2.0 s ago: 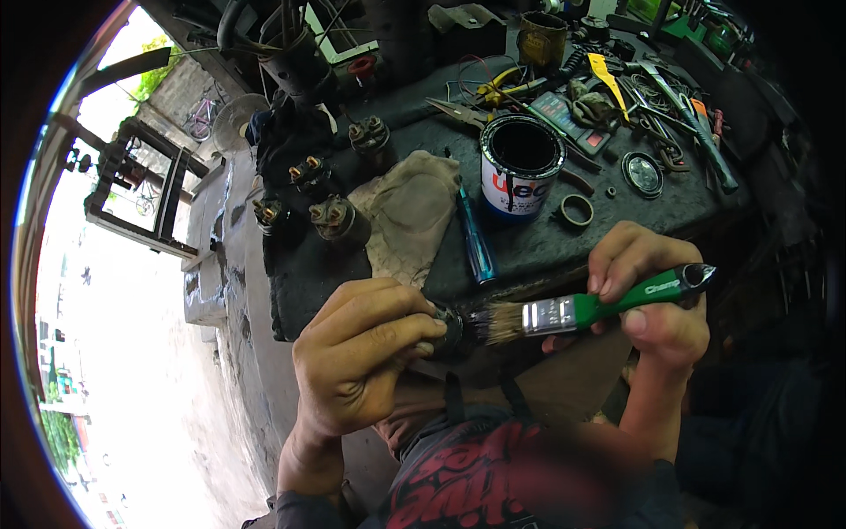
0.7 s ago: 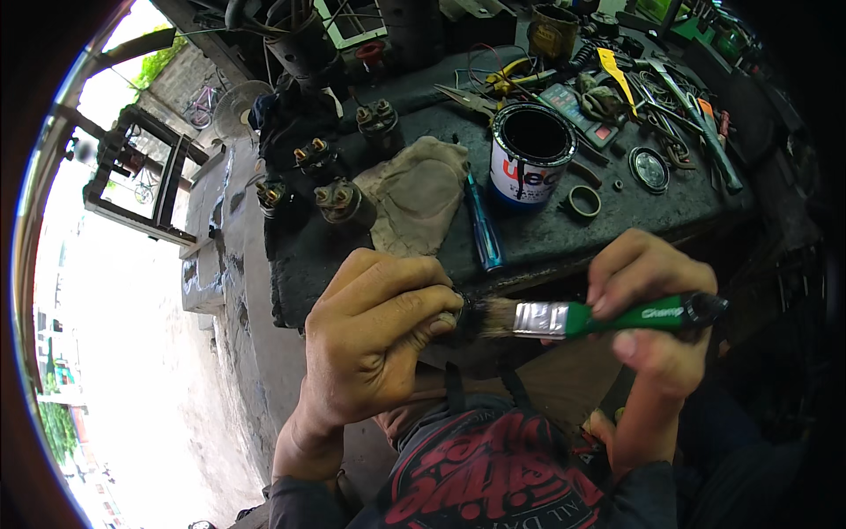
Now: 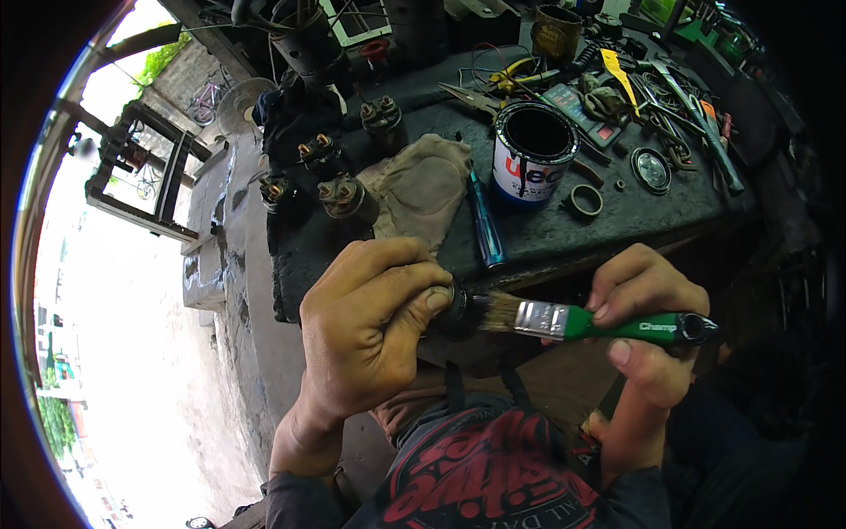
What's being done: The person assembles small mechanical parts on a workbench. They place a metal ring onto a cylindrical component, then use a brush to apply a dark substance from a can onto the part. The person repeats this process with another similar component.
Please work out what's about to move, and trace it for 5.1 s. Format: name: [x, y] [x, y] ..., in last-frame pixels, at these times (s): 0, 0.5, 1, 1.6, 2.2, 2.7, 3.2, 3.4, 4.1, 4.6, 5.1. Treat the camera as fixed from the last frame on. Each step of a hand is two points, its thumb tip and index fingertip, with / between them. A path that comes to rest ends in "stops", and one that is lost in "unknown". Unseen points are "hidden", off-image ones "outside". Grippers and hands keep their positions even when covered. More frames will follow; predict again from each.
green-handled paintbrush: [579, 323] [593, 314] [567, 320] [579, 311] [593, 295] [544, 310] [588, 316] [542, 309] [666, 219] [541, 98] [597, 95]
black cylindrical solenoid with copper studs: [456, 312] [441, 301] [434, 291] [449, 305] [447, 296] [421, 300] [424, 310] [422, 314] [418, 306] [370, 274] [364, 264]
left hand: [433, 291]/[437, 275] [411, 268]/[411, 257] [402, 265]/[402, 251] [422, 282]/[422, 265] [418, 277]/[419, 262] [388, 278]/[394, 263] [382, 288]/[378, 273] [392, 302]/[387, 289] [378, 282]/[380, 269] [349, 251]/[351, 242] [341, 272]/[364, 250]
right hand: [628, 367]/[605, 308] [630, 348]/[610, 306] [617, 349]/[600, 314] [629, 346]/[604, 292] [636, 331]/[610, 284] [597, 338]/[578, 306] [632, 334]/[611, 305] [601, 329]/[577, 297] [708, 241]/[691, 203] [530, 102]/[544, 95] [608, 62]/[611, 75]

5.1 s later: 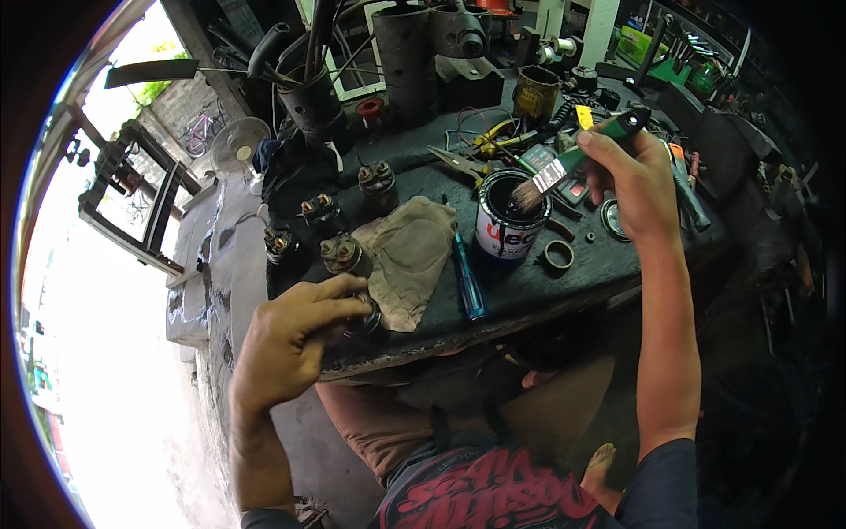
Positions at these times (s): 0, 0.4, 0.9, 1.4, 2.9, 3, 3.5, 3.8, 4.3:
green-handled paintbrush: [568, 161] [549, 167] [631, 212] [519, 329] [532, 373] [556, 379] [546, 392] [538, 393] [536, 350]
black cylindrical solenoid with copper studs: [362, 316] [367, 322] [364, 316] [392, 366] [416, 355] [414, 352] [418, 351] [419, 357] [422, 366]
left hand: [341, 322]/[363, 304] [339, 336]/[356, 319] [340, 319]/[347, 305] [363, 376]/[374, 356] [398, 337]/[404, 324] [401, 334]/[407, 321] [393, 320]/[396, 315] [402, 335]/[406, 323] [399, 350]/[409, 335]
right hand: [579, 131]/[581, 142] [566, 134]/[570, 152] [669, 222]/[653, 206] [554, 329]/[549, 300] [566, 381]/[577, 349] [585, 404]/[602, 365] [557, 420]/[586, 384] [547, 426]/[571, 391] [562, 356]/[564, 325]

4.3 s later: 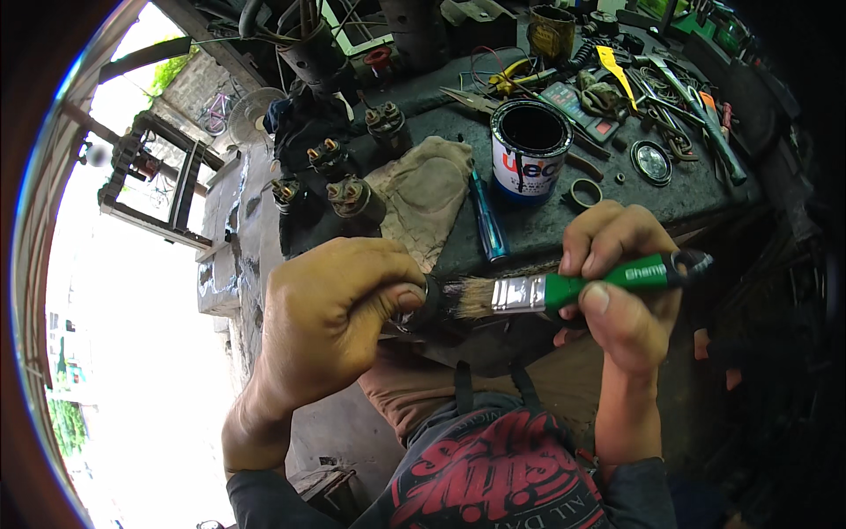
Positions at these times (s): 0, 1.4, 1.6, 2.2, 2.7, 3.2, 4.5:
green-handled paintbrush: [558, 291] [547, 323] [512, 333] [536, 318] [553, 324] [517, 314] [590, 345]
black cylindrical solenoid with copper studs: [430, 309] [394, 280] [399, 273] [389, 293] [402, 303] [402, 310] [423, 239]
left hand: [404, 291]/[413, 274] [349, 234]/[349, 238] [359, 229]/[357, 237] [342, 272]/[343, 263] [360, 289]/[348, 280] [374, 307]/[351, 298] [377, 233]/[389, 222]
right hand: [588, 299]/[590, 263] [567, 346]/[578, 320] [531, 357]/[543, 331] [561, 330]/[567, 308] [583, 335]/[586, 312] [550, 325]/[550, 300] [622, 345]/[617, 333]

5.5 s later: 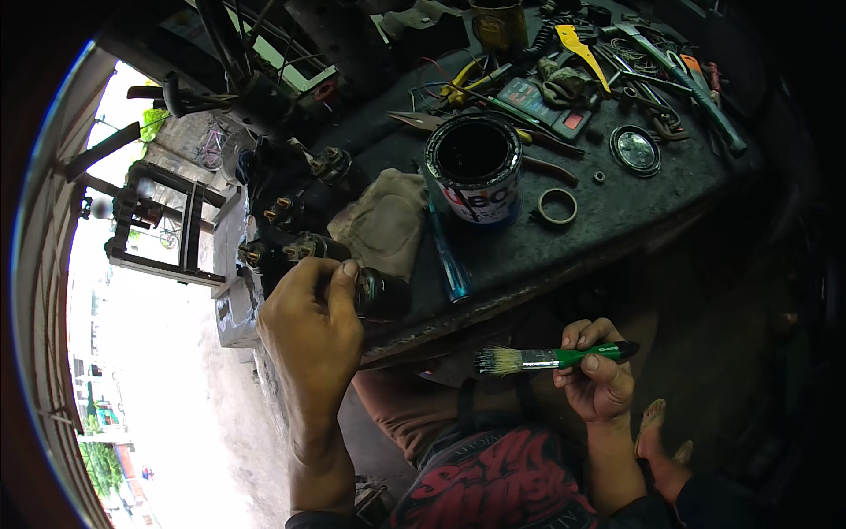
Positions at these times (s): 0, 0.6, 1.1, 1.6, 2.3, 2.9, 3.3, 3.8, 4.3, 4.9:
green-handled paintbrush: [558, 358] [458, 384] [501, 383] [538, 376] [517, 367] [541, 348] [596, 339] [562, 129] [513, 131] [509, 131]
black cylindrical solenoid with copper studs: [379, 295] [335, 345] [344, 339] [369, 353] [376, 361] [376, 373] [325, 376] [259, 313] [277, 312] [261, 309]
left hand: [345, 266]/[341, 277] [284, 308]/[291, 311] [286, 307]/[299, 314] [304, 328]/[310, 330] [326, 347]/[323, 342] [331, 366]/[319, 359] [289, 374]/[276, 369] [241, 301]/[244, 295] [268, 295]/[267, 286] [267, 296]/[254, 272]
right hand: [592, 362]/[586, 343] [498, 418]/[500, 385] [522, 410]/[530, 381] [565, 390]/[564, 363] [554, 375]/[548, 351] [588, 343]/[574, 320] [642, 329]/[629, 313] [640, 103]/[609, 110] [573, 89]/[559, 118] [594, 237]/[587, 207]

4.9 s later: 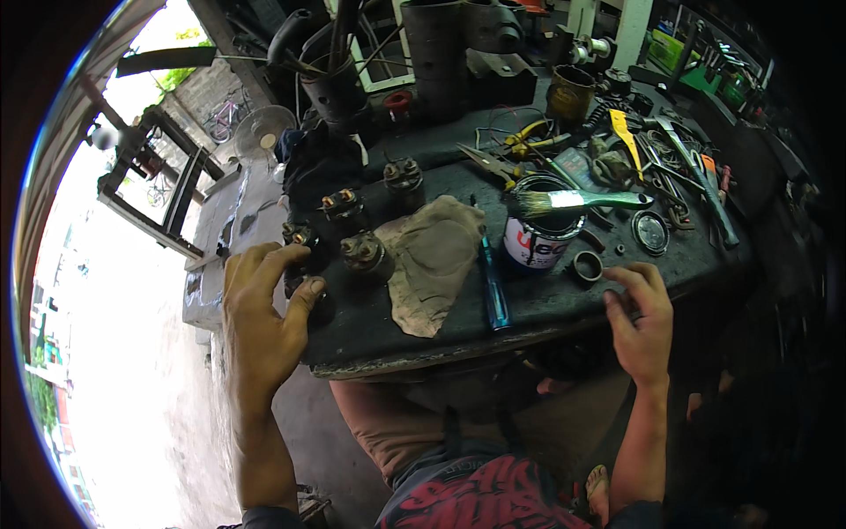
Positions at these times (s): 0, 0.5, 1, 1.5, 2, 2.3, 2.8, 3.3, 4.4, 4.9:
dusty cylindrical solenoid with copper studs: [366, 257] [366, 257] [379, 262] [402, 293] [424, 306] [424, 301] [418, 299] [418, 299] [437, 318] [462, 375]
roll of black tape: [587, 267] [587, 267] [613, 276] [571, 368] [521, 379] [501, 372] [477, 385] [489, 366] [511, 351] [534, 373]
left hand: [308, 283]/[301, 254] [342, 242]/[336, 209] [364, 253]/[369, 234] [361, 281]/[368, 266] [408, 291]/[423, 281] [400, 308]/[411, 282] [452, 390]/[448, 376] [447, 370]/[442, 364] [459, 329]/[416, 291] [481, 384]/[439, 342]
right hand: [609, 296]/[610, 271] [594, 289]/[594, 270] [609, 301]/[612, 289] [575, 401]/[575, 384] [525, 412]/[520, 393] [504, 403]/[501, 383] [474, 417]/[484, 398] [474, 384]/[470, 360] [504, 361]/[498, 350] [524, 396]/[526, 375]

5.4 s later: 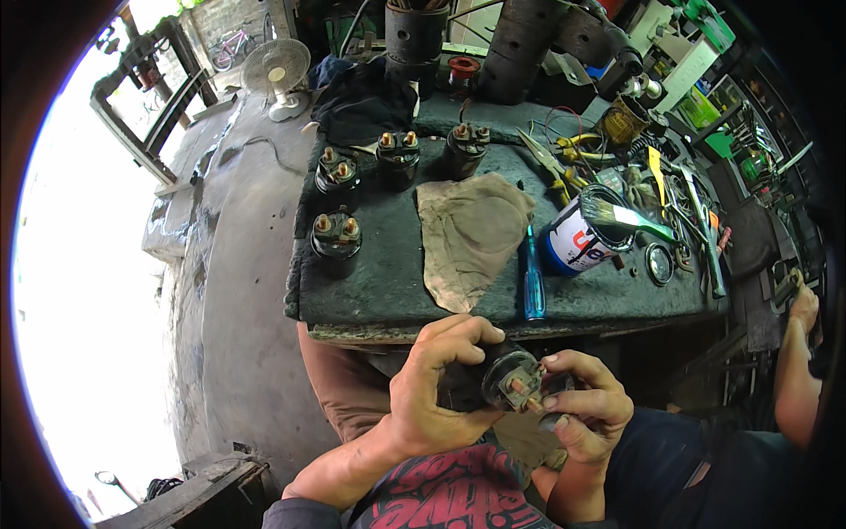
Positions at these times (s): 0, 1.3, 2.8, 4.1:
dusty cylindrical solenoid with copper studs: [500, 378] [494, 385] [500, 388] [501, 400]
roll of black tape: [563, 394] [552, 416] [563, 397] [564, 385]
left hand: [511, 404]/[475, 348] [505, 437]/[485, 350] [509, 429]/[498, 353] [510, 439]/[499, 364]
right hand: [544, 429]/[547, 400] [528, 452]/[533, 432] [562, 404]/[557, 390] [562, 399]/[583, 339]

